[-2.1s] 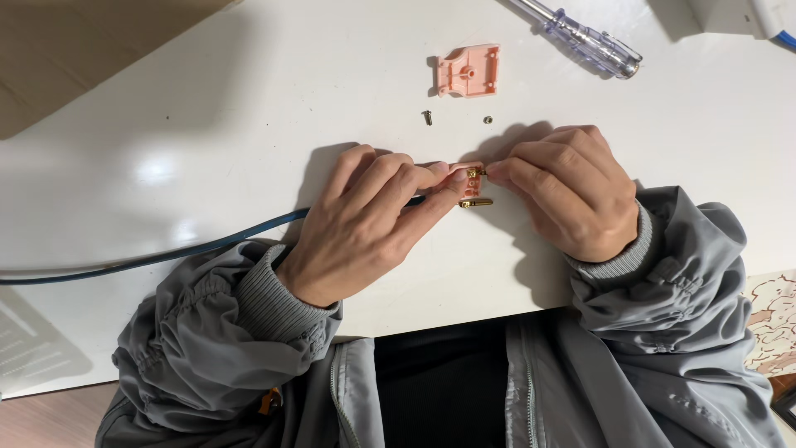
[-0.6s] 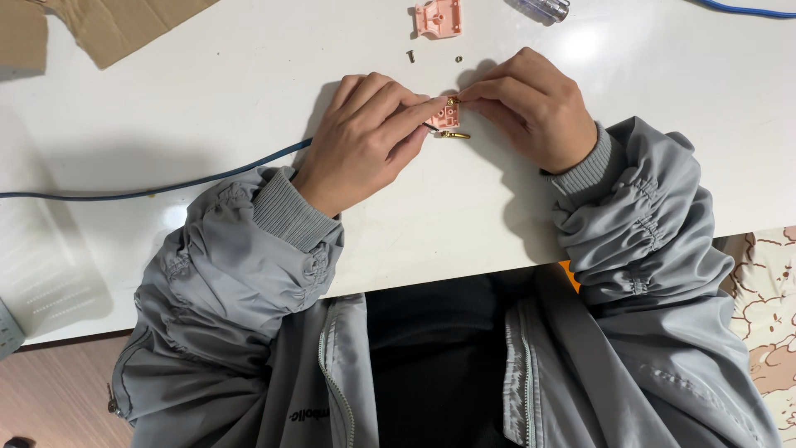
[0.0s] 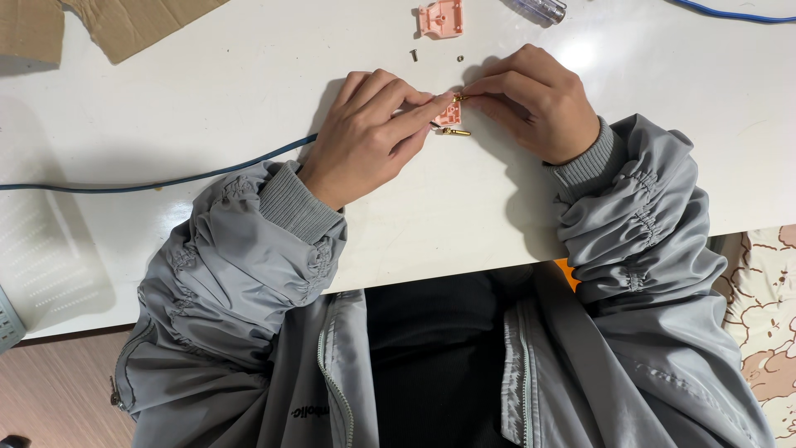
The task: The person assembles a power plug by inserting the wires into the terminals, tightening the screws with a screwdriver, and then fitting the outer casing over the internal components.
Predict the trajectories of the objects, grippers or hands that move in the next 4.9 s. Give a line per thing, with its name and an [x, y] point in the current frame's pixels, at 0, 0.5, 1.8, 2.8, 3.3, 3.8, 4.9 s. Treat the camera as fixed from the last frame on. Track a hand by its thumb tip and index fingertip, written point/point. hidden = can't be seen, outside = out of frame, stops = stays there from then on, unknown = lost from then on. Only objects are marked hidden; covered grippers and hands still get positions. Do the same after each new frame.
left hand: [425, 112]/[456, 94] [428, 112]/[453, 100] [428, 117]/[447, 98] [425, 118]/[446, 100] [430, 112]/[437, 102] [436, 111]/[439, 111] [433, 115]/[448, 114]
right hand: [472, 96]/[471, 85] [472, 99]/[468, 91] [471, 96]/[477, 96] [470, 105]/[477, 61] [465, 126]/[466, 112] [474, 118]/[468, 111] [471, 118]/[465, 110]

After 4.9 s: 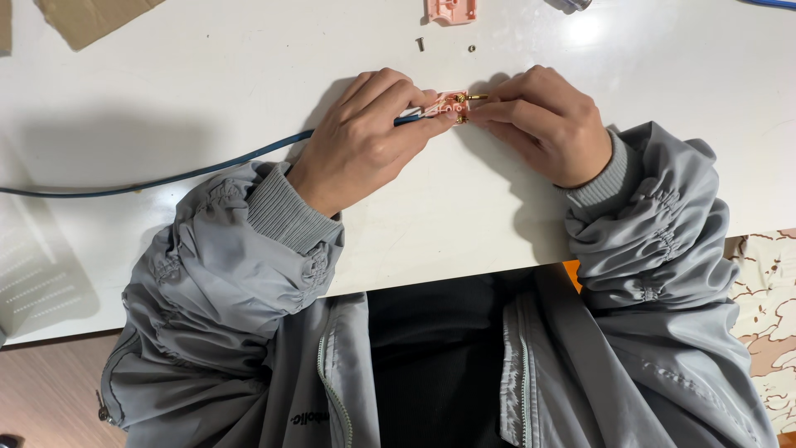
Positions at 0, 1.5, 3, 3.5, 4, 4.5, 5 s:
brass plug pin: [466, 119] [466, 116] [459, 115] [454, 108] [460, 121] [463, 119] [467, 108]
left hand: [438, 115]/[455, 115] [434, 102]/[435, 110] [426, 102]/[438, 110] [427, 101]/[429, 118] [437, 109]/[437, 114] [432, 105]/[441, 100] [434, 105]/[453, 92]
right hand: [479, 117]/[473, 109] [479, 122]/[487, 104] [482, 117]/[476, 113] [491, 113]/[494, 88] [480, 97]/[472, 89] [480, 100]/[473, 93] [481, 101]/[478, 84]

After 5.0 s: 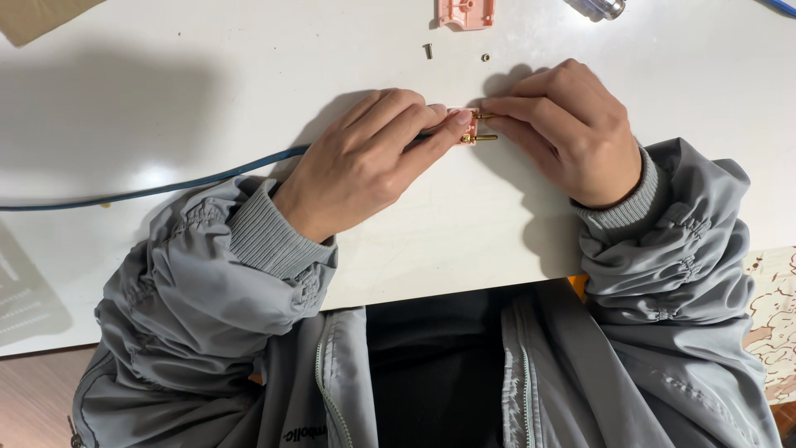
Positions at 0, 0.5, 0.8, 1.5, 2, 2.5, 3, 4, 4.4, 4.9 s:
pink plug body with blue cable: [464, 126] [458, 117] [459, 115] [461, 115] [453, 109] [450, 103] [447, 98] [458, 130] [442, 140] [480, 136]
brass plug pin: [481, 138] [478, 131] [478, 130] [479, 128] [472, 123] [467, 117] [462, 113] hidden hidden hidden
left hand: [442, 121]/[464, 112] [441, 119]/[464, 106] [437, 116]/[463, 107] [435, 120]/[453, 105] [438, 126]/[446, 108] [438, 132]/[450, 104] [429, 132]/[440, 110] [411, 109]/[451, 90] [497, 337]/[518, 314] outside
right hand: [491, 114]/[490, 96] [487, 112]/[488, 106] [484, 110]/[484, 103] [481, 110]/[484, 93] [488, 111]/[482, 109] [489, 123]/[497, 110] [497, 119]/[493, 118] [464, 134]/[467, 116] [463, 151]/[459, 124] [547, 131]/[539, 94]

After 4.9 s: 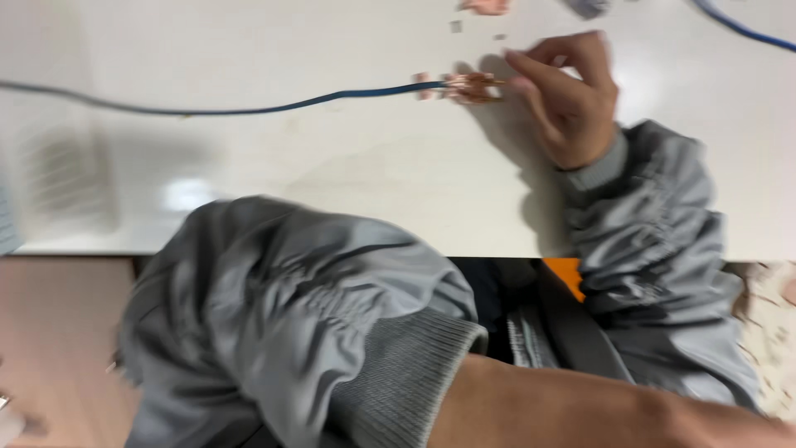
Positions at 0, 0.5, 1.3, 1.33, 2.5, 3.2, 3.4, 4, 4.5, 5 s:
pink plug body with blue cable: [468, 87] [431, 75] [444, 72] [444, 75] [444, 72] [443, 70] [445, 75] stops
clear-handled screwdriver: [590, 5] [590, 5] [590, 5] [590, 5] [590, 5] [590, 5] outside outside [528, 52] [511, 59]
left hand: [572, 438]/[582, 437] [392, 179]/[395, 150] [444, 97]/[442, 36] [445, 93]/[444, 35] [450, 86]/[458, 39] [462, 85]/[454, 60] [461, 88]/[457, 61] [454, 91]/[447, 65] [459, 89]/[439, 68] [456, 96]/[447, 65]
right hand: [520, 78]/[511, 51] [413, 107]/[412, 89] [460, 86]/[472, 50] [458, 87]/[470, 51] [450, 95]/[463, 59] [532, 10]/outside [534, 7]/[547, 1] outside [529, 51]/[537, 26] [524, 60]/[519, 22]

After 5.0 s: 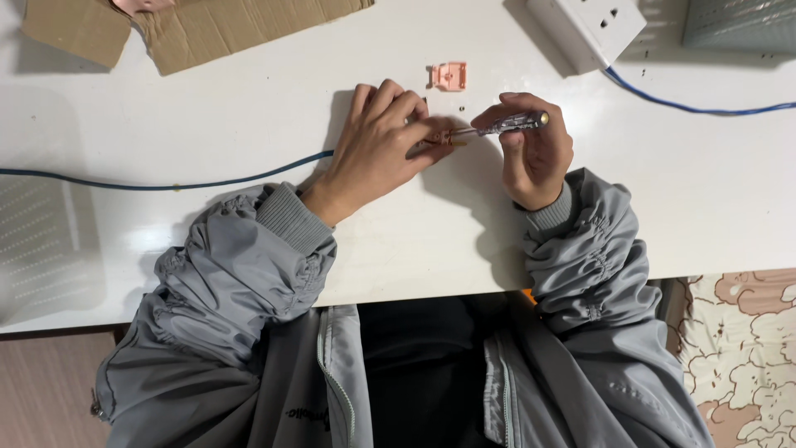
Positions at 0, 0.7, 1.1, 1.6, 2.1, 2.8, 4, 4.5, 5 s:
clear-handled screwdriver: [500, 126] [501, 131] [496, 135] [487, 138] [499, 129] [480, 131] [486, 123] stops
left hand: [452, 151]/[445, 125] [454, 146]/[456, 122] [458, 148]/[450, 126] [457, 153]/[449, 121] [457, 148]/[460, 118] [459, 148]/[443, 128] [462, 145]/[467, 116] [461, 146]/[455, 122] [461, 146]/[457, 121]
right hand: [512, 133]/[506, 100] [516, 134]/[512, 82] [501, 141]/[494, 88] [478, 157]/[490, 121] [490, 138]/[522, 119] [488, 149]/[494, 105] [488, 137]/[475, 110] [505, 116]/[493, 101] [493, 116]/[494, 105]

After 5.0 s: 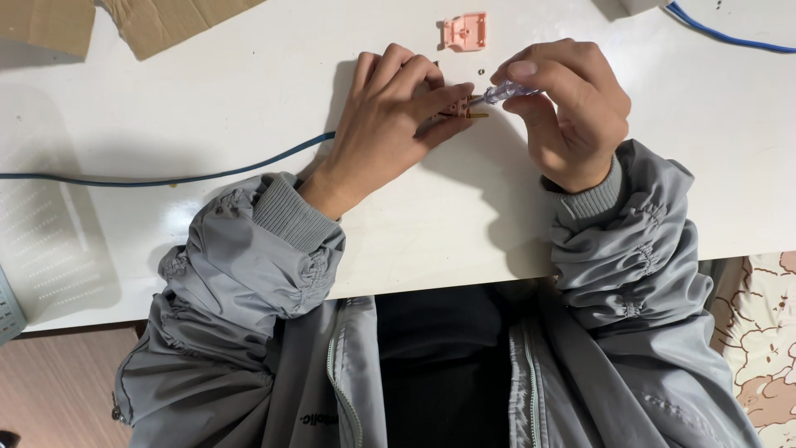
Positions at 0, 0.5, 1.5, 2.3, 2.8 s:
right hand: [515, 83]/[515, 70] [485, 98]/[510, 81] [543, 66]/[531, 57] [558, 65]/[537, 49] [540, 107]/[525, 72]

